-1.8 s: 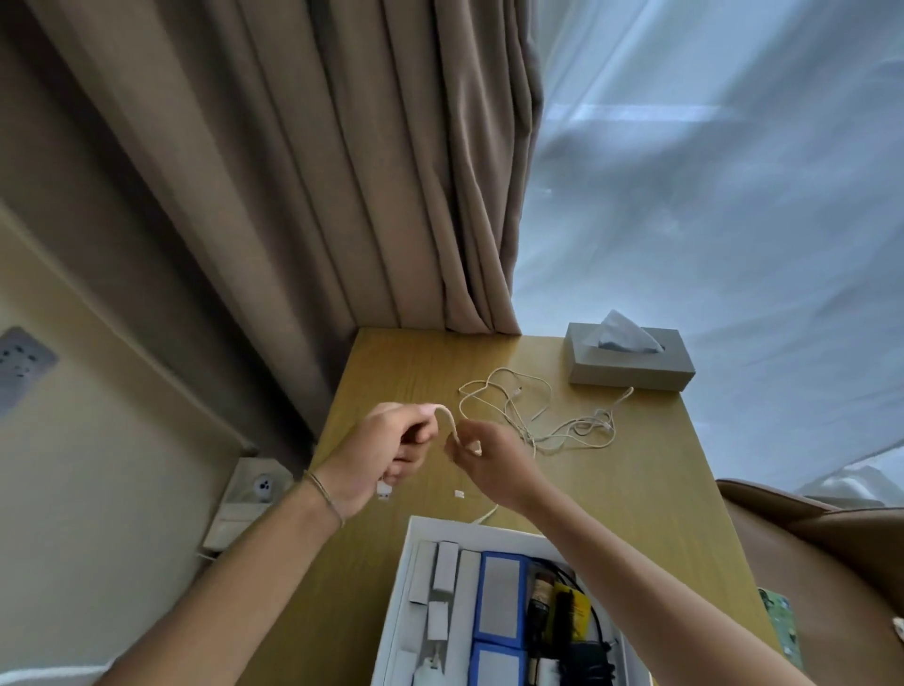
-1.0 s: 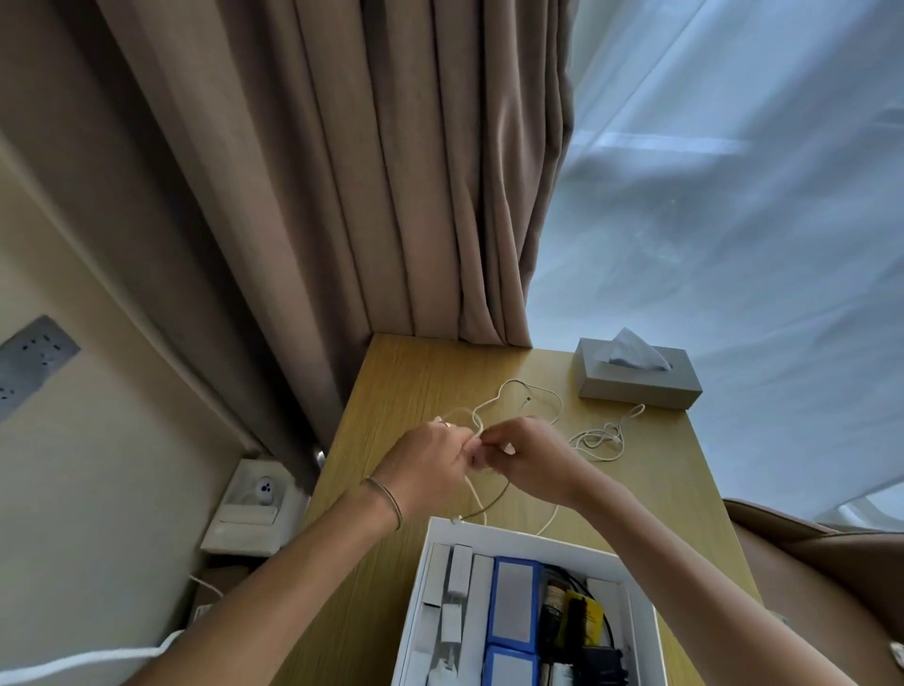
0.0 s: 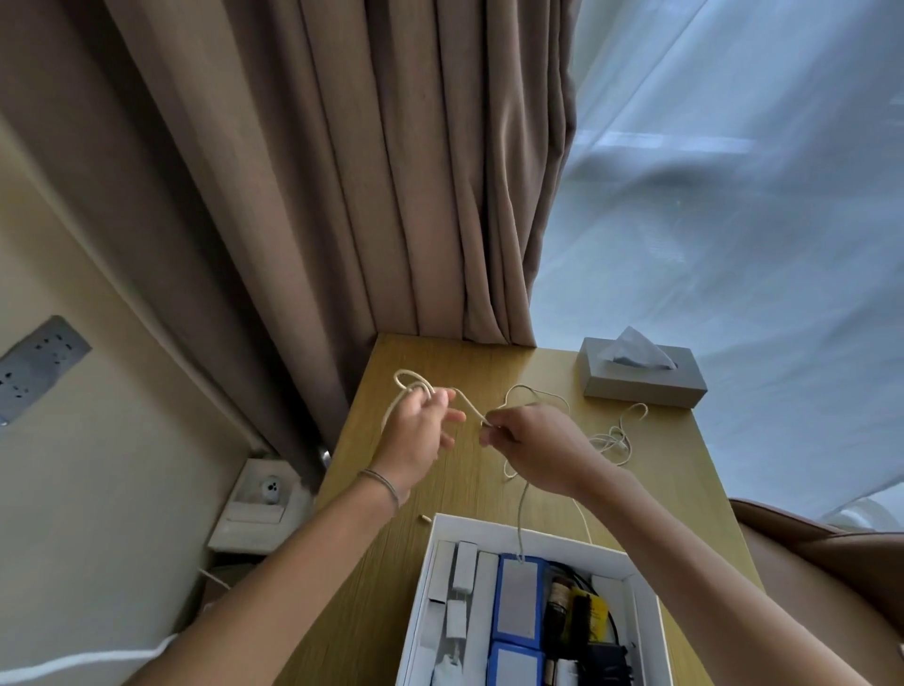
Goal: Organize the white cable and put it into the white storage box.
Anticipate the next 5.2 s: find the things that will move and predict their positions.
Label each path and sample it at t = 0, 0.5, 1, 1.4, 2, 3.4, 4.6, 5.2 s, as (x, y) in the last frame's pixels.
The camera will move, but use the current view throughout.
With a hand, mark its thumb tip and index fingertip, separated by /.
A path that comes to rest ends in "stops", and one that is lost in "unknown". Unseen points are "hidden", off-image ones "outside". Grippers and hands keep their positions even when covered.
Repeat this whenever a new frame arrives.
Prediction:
white USB cable: (455, 393) (440, 429) (413, 491) (483, 471) (468, 528) (538, 653) stops
white charging cable: (617, 438) (617, 438) (617, 438) (617, 438) (617, 438) (617, 438) (603, 464) (500, 433)
left hand: (439, 389)/(458, 399) (397, 373)/(412, 383) (382, 375)/(396, 388) (473, 466)/(483, 481) (453, 484)/(448, 505) (493, 603)/(494, 605) (597, 464)/(599, 476) (435, 344)/(455, 360)
right hand: (485, 425)/(484, 442) (521, 462)/(514, 472) (543, 464)/(545, 479) (519, 468)/(510, 478) (520, 525)/(527, 519) (572, 616)/(550, 608) (563, 516)/(614, 437) (545, 474)/(554, 494)

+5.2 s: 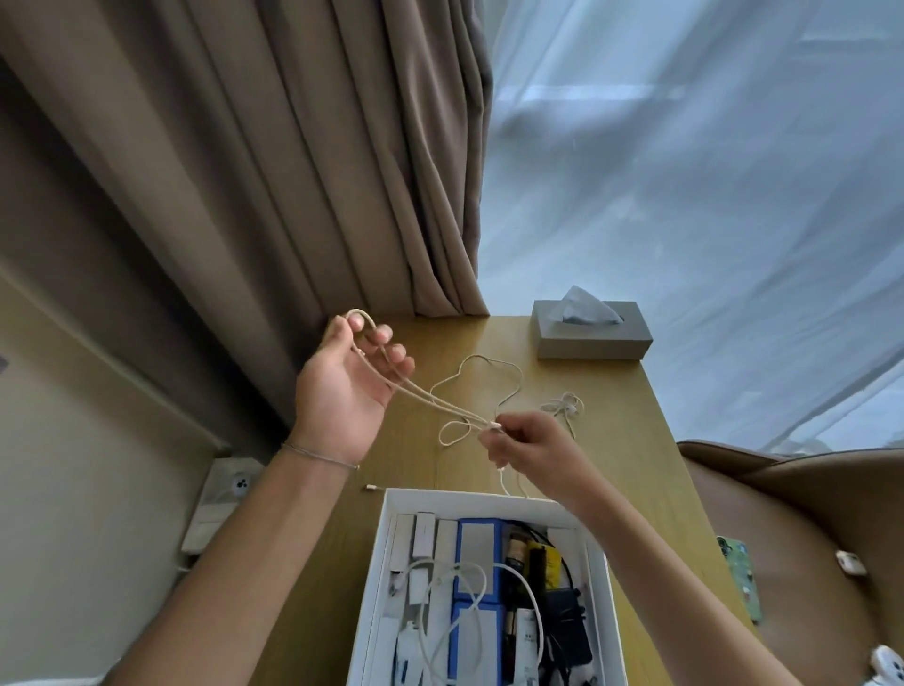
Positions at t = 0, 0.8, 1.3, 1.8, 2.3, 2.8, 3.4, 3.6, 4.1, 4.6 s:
white charging cable: (431, 402) (440, 359) (359, 309) (420, 423) (506, 569) (479, 581) (495, 594) (495, 594) hidden hidden
long thin white cable: (477, 372) (477, 372) (477, 372) (477, 372) (477, 372) (477, 372) (477, 372) (477, 372) (524, 411) (520, 421)
left hand: (346, 318)/(365, 331) (417, 360)/(420, 404) (339, 356)/(356, 378) (425, 419)/(438, 419) (480, 521)/(492, 560) (464, 549)/(458, 573) (509, 475)/(507, 481) (532, 450)/(530, 454) (566, 451)/(563, 440) (553, 451)/(559, 449)
right hand: (478, 437)/(486, 455) (498, 377)/(501, 414) (526, 403)/(517, 423) (449, 472)/(458, 499) (545, 545)/(543, 546) (503, 573)/(486, 583) (551, 478)/(531, 471) (582, 447)/(568, 439) (614, 445)/(602, 440) (631, 457)/(618, 453)

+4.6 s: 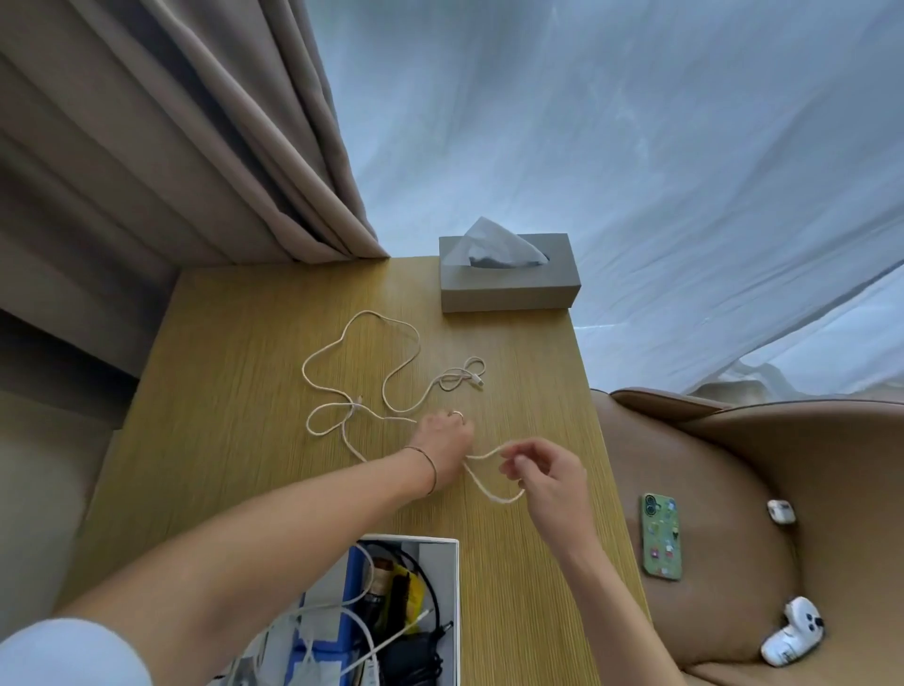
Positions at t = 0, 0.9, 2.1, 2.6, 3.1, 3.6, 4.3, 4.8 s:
long thin white cable: (395, 410) (371, 393) (138, 460) (159, 514) (35, 421) (123, 410) (66, 463) (226, 591)
left hand: (446, 438)/(455, 432) (418, 427)/(416, 445) outside (95, 466)/(140, 404) outside (16, 458)/(77, 484) outside (179, 535)/(197, 612)
right hand: (520, 460)/(502, 459) (421, 454)/(430, 408) (316, 458)/(335, 491) (187, 461)/(175, 477) (330, 436)/(318, 471) (240, 482)/(220, 516) (373, 457)/(357, 501) (209, 594)/(207, 642)

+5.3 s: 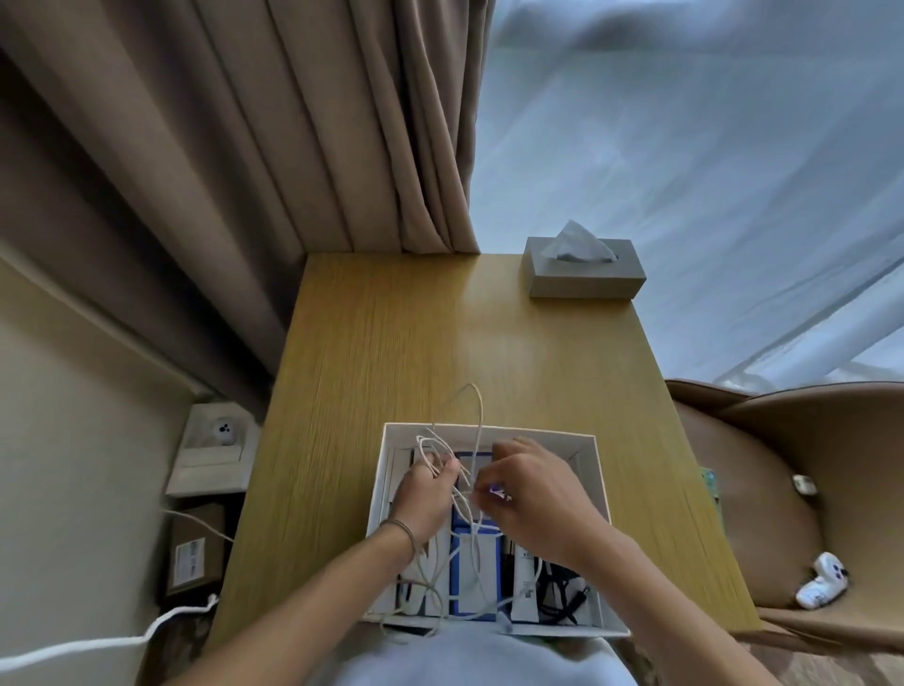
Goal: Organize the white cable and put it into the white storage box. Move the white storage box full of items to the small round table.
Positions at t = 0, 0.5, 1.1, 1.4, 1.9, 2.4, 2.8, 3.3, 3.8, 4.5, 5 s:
long thin white cable: (459, 474) (441, 496) (445, 523) (438, 520) (442, 505) (454, 508) hidden hidden hidden hidden hidden
white storage box: (492, 530) (492, 530) (493, 523) (496, 523) (495, 522) (487, 528) (489, 526) (534, 517) outside outside hidden
left hand: (454, 456)/(461, 470) (406, 459)/(410, 473) (377, 501)/(371, 502) (378, 504)/(371, 510) (374, 505)/(363, 535) (381, 496)/(363, 530) (387, 492)/(372, 525) (430, 457)/(404, 483) (465, 558)/(427, 583) outside unknown
right hand: (470, 487)/(473, 498) (491, 545)/(492, 562) (458, 592)/(412, 578) (434, 584)/(469, 589) (443, 553)/(452, 569) (585, 500)/(623, 536) (608, 497)/(637, 537) (688, 539)/(706, 593) outside unknown

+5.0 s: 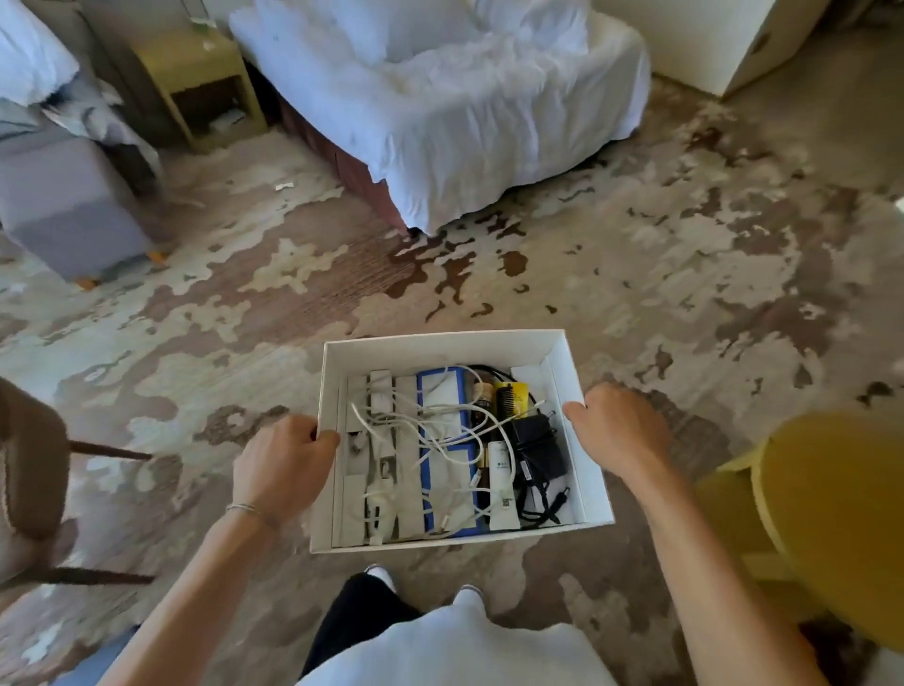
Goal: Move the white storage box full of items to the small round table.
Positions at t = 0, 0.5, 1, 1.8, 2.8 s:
white storage box: (455, 438) (689, 434) (854, 447) outside outside
left hand: (326, 433)/(307, 462) (578, 374)/(563, 392) (741, 371)/(728, 382) (881, 442)/(873, 450) (863, 458)/(841, 457)
right hand: (578, 402)/(601, 427) (817, 463)/(840, 494) outside outside outside

